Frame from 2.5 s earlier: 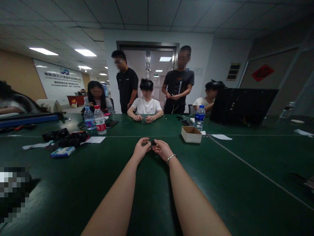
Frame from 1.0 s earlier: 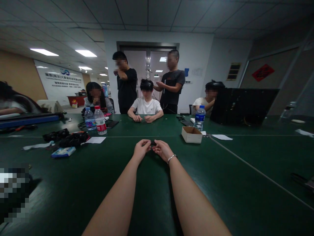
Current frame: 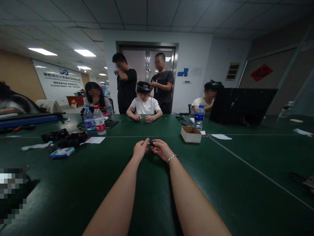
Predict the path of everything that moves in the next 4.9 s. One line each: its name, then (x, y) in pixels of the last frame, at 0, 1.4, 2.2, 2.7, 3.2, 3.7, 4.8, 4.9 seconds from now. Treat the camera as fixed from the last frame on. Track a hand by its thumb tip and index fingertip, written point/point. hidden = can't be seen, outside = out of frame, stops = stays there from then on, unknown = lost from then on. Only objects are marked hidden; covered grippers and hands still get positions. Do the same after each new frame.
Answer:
left hand: (149, 139)/(148, 146) (150, 140)/(150, 146) (150, 140)/(151, 149) (150, 142)/(152, 142) (153, 144)/(153, 143) stops

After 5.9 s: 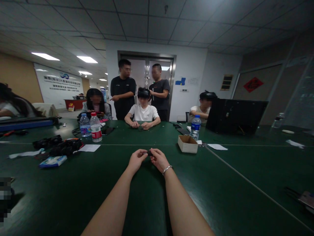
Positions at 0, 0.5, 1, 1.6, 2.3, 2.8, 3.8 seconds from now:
small black device with silver tip: (149, 153) (149, 154) (147, 153) (147, 154) (149, 153) (148, 152) (137, 170)
left hand: (148, 154)/(147, 152) (148, 152)/(147, 153) (145, 150)/(145, 157) (146, 148)/(143, 160) (147, 153)/(146, 153) (147, 149)/(147, 145) (136, 166)/(137, 161)
right hand: (150, 149)/(151, 151) (150, 150)/(150, 151) (149, 153)/(149, 150) (149, 155)/(150, 151) (150, 152)/(151, 151) (150, 150)/(149, 153) (139, 170)/(140, 165)

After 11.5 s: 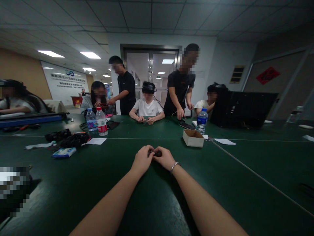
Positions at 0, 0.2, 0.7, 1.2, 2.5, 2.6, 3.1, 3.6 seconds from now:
small black device with silver tip: (157, 153) (155, 151) (152, 146) stops
left hand: (153, 153)/(154, 151) (152, 151)/(151, 150) (151, 145)/(150, 146) (153, 148)/(152, 147) (153, 146)/(152, 147) (153, 146)/(152, 147) (154, 148)/(152, 146) (154, 149)/(153, 146)
right hand: (153, 157)/(154, 154) (154, 155)/(154, 151) (154, 145)/(154, 144) (155, 148)/(157, 146) (156, 150)/(157, 145) (156, 150)/(157, 145) (156, 147)/(157, 145) (156, 145)/(157, 147)

